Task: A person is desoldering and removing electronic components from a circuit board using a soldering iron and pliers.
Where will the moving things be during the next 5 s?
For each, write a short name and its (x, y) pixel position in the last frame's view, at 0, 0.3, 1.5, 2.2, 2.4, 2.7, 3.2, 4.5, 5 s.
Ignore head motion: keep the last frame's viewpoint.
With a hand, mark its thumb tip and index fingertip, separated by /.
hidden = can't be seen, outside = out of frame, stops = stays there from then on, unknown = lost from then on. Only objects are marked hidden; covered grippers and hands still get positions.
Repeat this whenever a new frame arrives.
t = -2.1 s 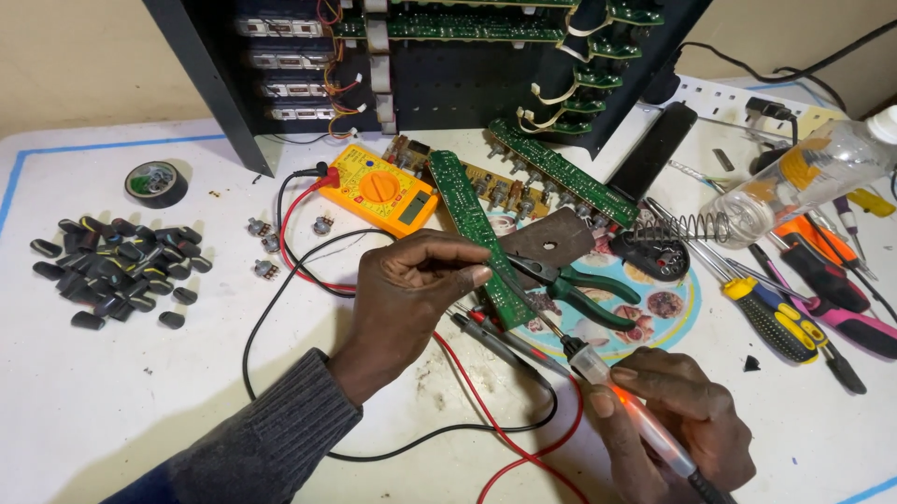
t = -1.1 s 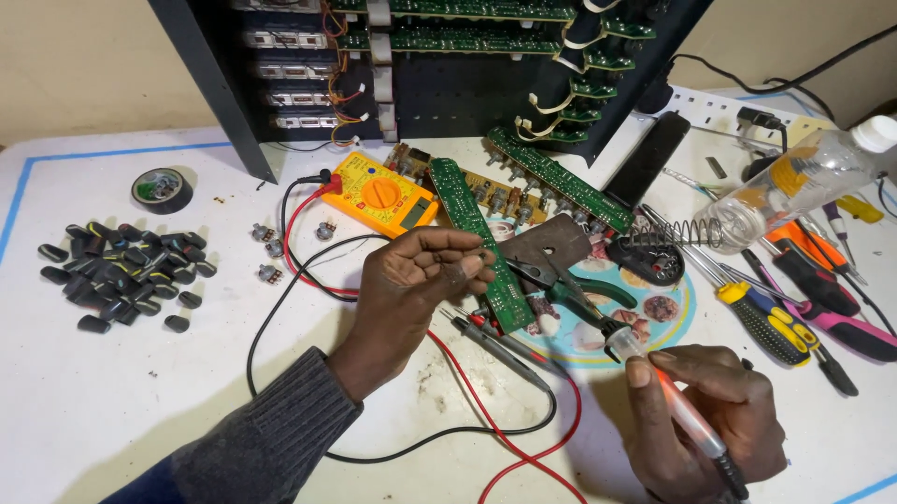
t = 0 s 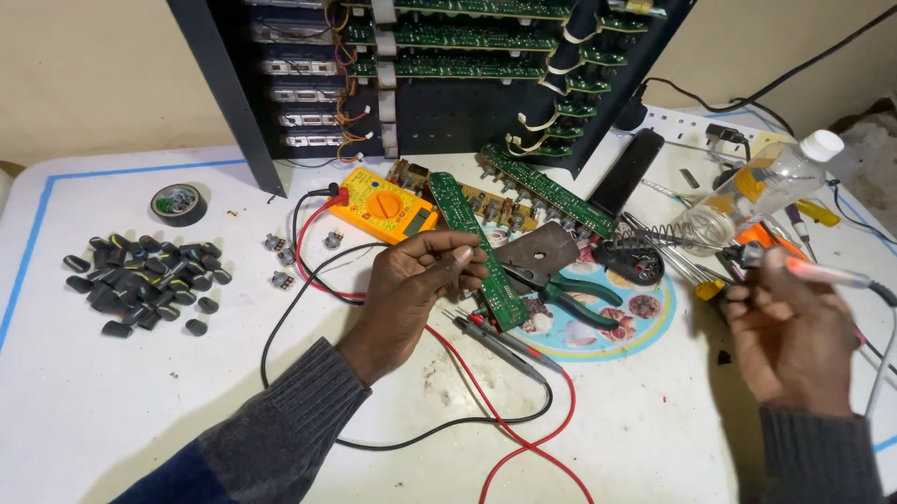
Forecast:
soldering iron with clear handle: (799, 267) (780, 274) stops
green-handled needle-nose pliers: (554, 288) (553, 290) (554, 295) (548, 300) (547, 303) (546, 301) (549, 300) (553, 313) (571, 282)
small black-tipped switch component: hidden hidden hidden hidden hidden hidden hidden (500, 278) (491, 261)
left hand: (469, 257)/(478, 236) (477, 260)/(476, 237) (489, 271)/(494, 251) (490, 274)/(490, 255) (489, 274)/(489, 256) (489, 275)/(490, 255) (492, 274)/(490, 257) (494, 285)/(496, 267) (482, 268)/(483, 242)
right hand: (761, 262)/(766, 264) (559, 320)/(581, 293) (562, 312)/(572, 316) (553, 317)/(576, 327) (554, 325)/(576, 337) (552, 317)/(568, 322) (555, 318)/(565, 326) (565, 333)/(587, 347) (562, 296)/(568, 300)

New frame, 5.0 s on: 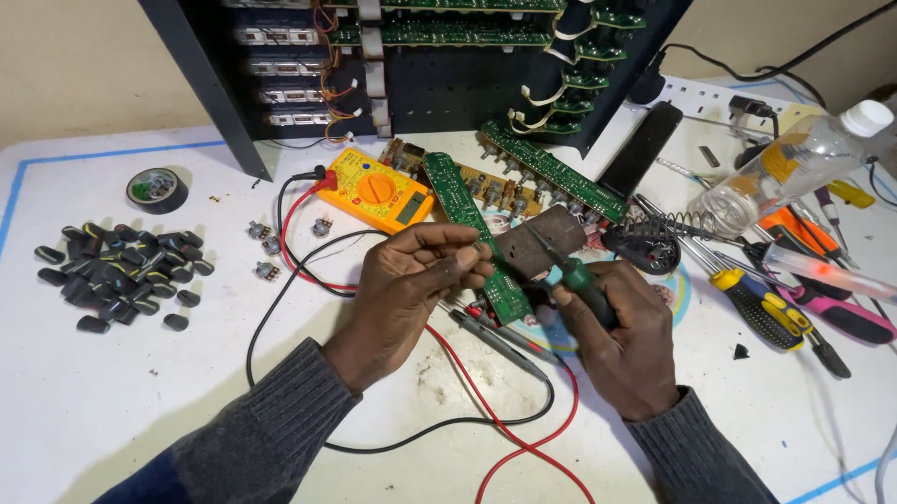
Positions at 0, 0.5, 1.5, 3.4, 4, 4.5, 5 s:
soldering iron with clear handle: (810, 266) (810, 266) (810, 266) hidden (654, 285) (657, 279) (632, 323)
green-handled needle-nose pliers: (573, 273) (559, 282) (462, 373) stops
long green circuit board: (475, 238) (474, 236) (467, 235) (481, 223) (473, 212) (474, 218) (482, 216)
small black-tipped switch component: (485, 252) (488, 251) (255, 240) (250, 269) stops
left hand: (473, 261)/(476, 231) (476, 258)/(477, 242) (246, 253)/(231, 262) (475, 260)/(469, 242) (467, 248)/(457, 243) (475, 247)/(459, 247) (471, 256)/(440, 186)
right hand: (563, 291)/(569, 294) (555, 305)/(562, 310) (505, 319)/(516, 310) (861, 243)/(825, 251) (628, 256)/(641, 256) (637, 276)/(646, 263) (603, 305)/(618, 299)

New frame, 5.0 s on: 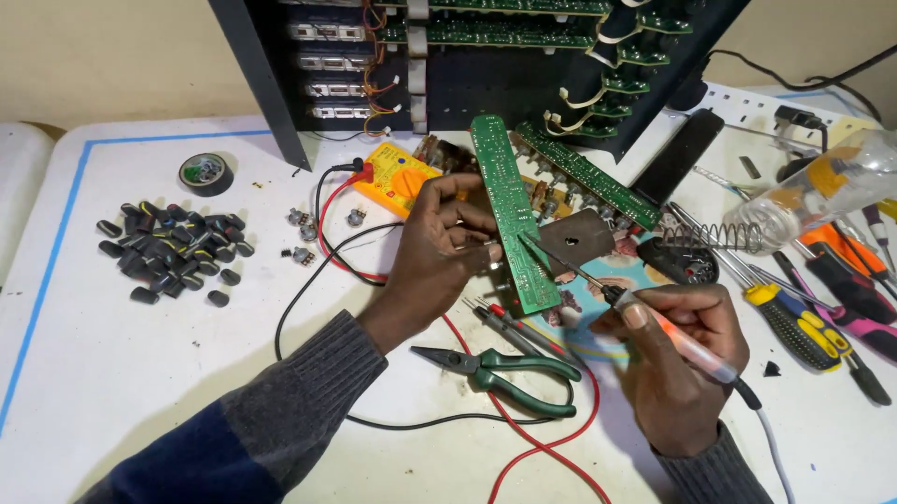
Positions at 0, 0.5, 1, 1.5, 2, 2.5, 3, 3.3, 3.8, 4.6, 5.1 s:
soldering iron with clear handle: (662, 328) (623, 325) (611, 329) (604, 335) (606, 335) (602, 340) (597, 343) (593, 344) (590, 350) (591, 342) (582, 347)
long green circuit board: (513, 214) (495, 204) stops
left hand: (500, 253)/(474, 182) (489, 254)/(485, 190) (488, 256)/(487, 186) (487, 255)/(484, 189) (492, 253)/(475, 187) (492, 253)/(474, 182) (492, 253)/(488, 198) (491, 253)/(479, 186) (496, 262)/(485, 212) (494, 251)/(481, 222) (494, 252)/(476, 186)
right hand: (632, 308)/(648, 303) (593, 321)/(614, 300) (588, 329)/(609, 307) (583, 333)/(605, 315) (582, 331)/(605, 317) (577, 336)/(598, 323) (569, 338)/(593, 326) (567, 340)/(589, 330) (567, 353)/(582, 328) (572, 351)/(580, 321) (554, 347)/(573, 325)

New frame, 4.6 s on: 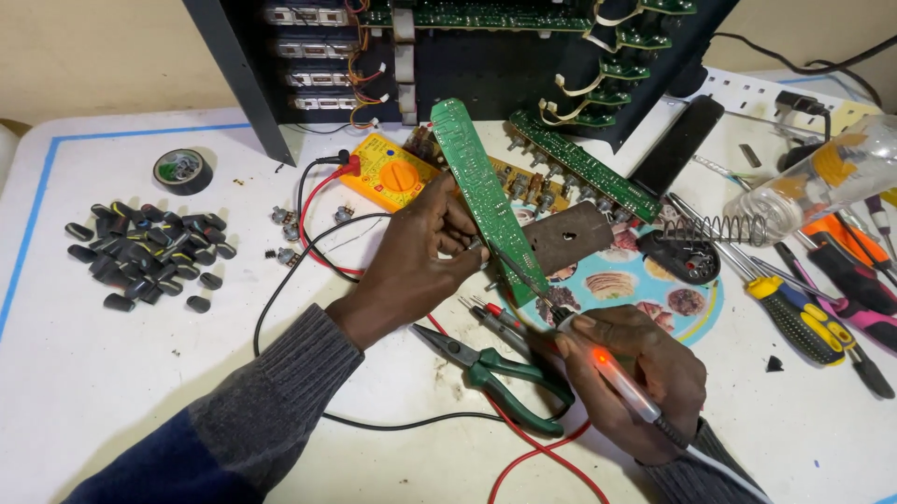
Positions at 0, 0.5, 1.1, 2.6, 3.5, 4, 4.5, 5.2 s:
left hand: (490, 250)/(476, 220) (490, 251)/(470, 181) (491, 255)/(477, 218) (488, 252)/(459, 171) (489, 260)/(471, 222) (489, 250)/(480, 210) (487, 254)/(474, 180) (486, 252)/(481, 179)
right hand: (573, 356)/(582, 325) (555, 352)/(575, 329) (560, 352)/(582, 328) (556, 346)/(574, 322) (571, 347)/(595, 332) (571, 344)/(594, 329) (572, 342)/(595, 329) (568, 335)/(590, 317)

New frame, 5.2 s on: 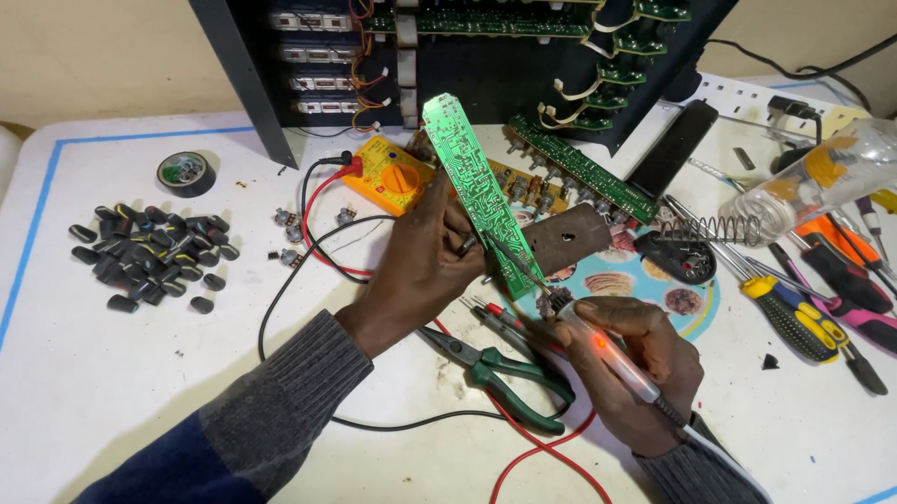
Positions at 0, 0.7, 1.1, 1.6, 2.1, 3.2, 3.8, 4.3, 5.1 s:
soldering iron with clear handle: (594, 336) (590, 332) (591, 328) (599, 336) (596, 342) (597, 336) (594, 333) (594, 335) (639, 333)
long green circuit board: (482, 196) (480, 199) (479, 198) (482, 197) (481, 196) (485, 192) (485, 190) (484, 199) (521, 226)
left hand: (486, 251)/(481, 180) (484, 251)/(453, 160) (487, 250)/(453, 158) (488, 249)/(462, 163) (484, 255)/(455, 159) (486, 254)/(455, 157) (484, 249)/(463, 156) (487, 260)/(468, 187) (481, 254)/(483, 196)
right hand: (567, 332)/(590, 315) (557, 332)/(574, 311) (559, 327)/(582, 313) (568, 329)/(591, 316) (570, 338)/(590, 321) (570, 330)/(594, 312) (568, 332)/(591, 316) (566, 331)/(589, 317) (608, 315)/(633, 312)

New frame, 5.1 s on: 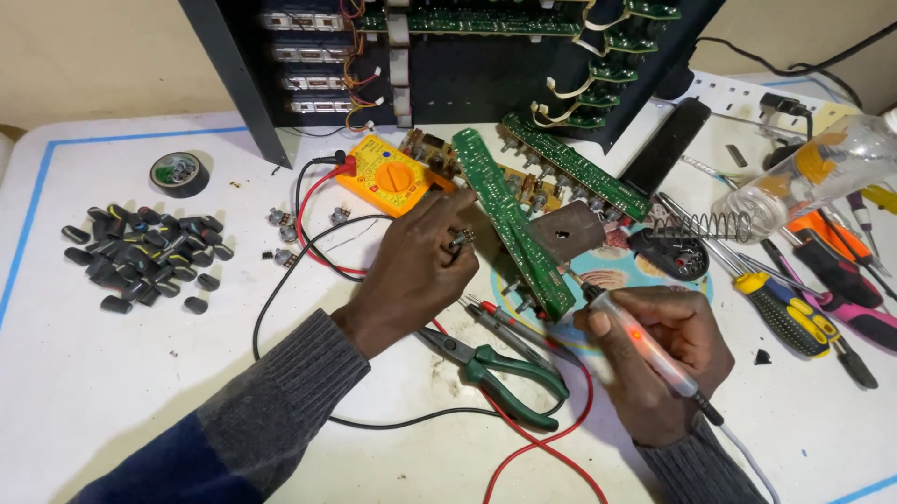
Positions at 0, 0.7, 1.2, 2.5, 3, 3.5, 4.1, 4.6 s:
soldering iron with clear handle: (628, 329) (635, 315) (646, 339) (610, 359) (627, 335) (647, 320) (668, 305) (619, 304)
long green circuit board: (512, 224) (504, 246) (523, 262) (520, 261) (522, 261) (526, 266) (526, 266) (519, 261)
small dark switch component: (460, 241) (453, 235) (484, 228) (504, 240) (502, 238) (407, 283) (271, 348) (271, 348)
left hand: (472, 253)/(473, 194) (464, 243)/(473, 215) (483, 239)/(486, 210) (499, 247)/(501, 236) (498, 245)/(497, 237) (437, 199)/(436, 191) (274, 212)/(271, 201) (502, 298)/(506, 287)
right hand: (597, 312)/(622, 309) (609, 299)/(636, 283) (613, 321)/(644, 313) (580, 344)/(605, 329) (601, 319)/(622, 309) (626, 297)/(645, 290) (640, 291)/(643, 274) (570, 320)/(577, 272)

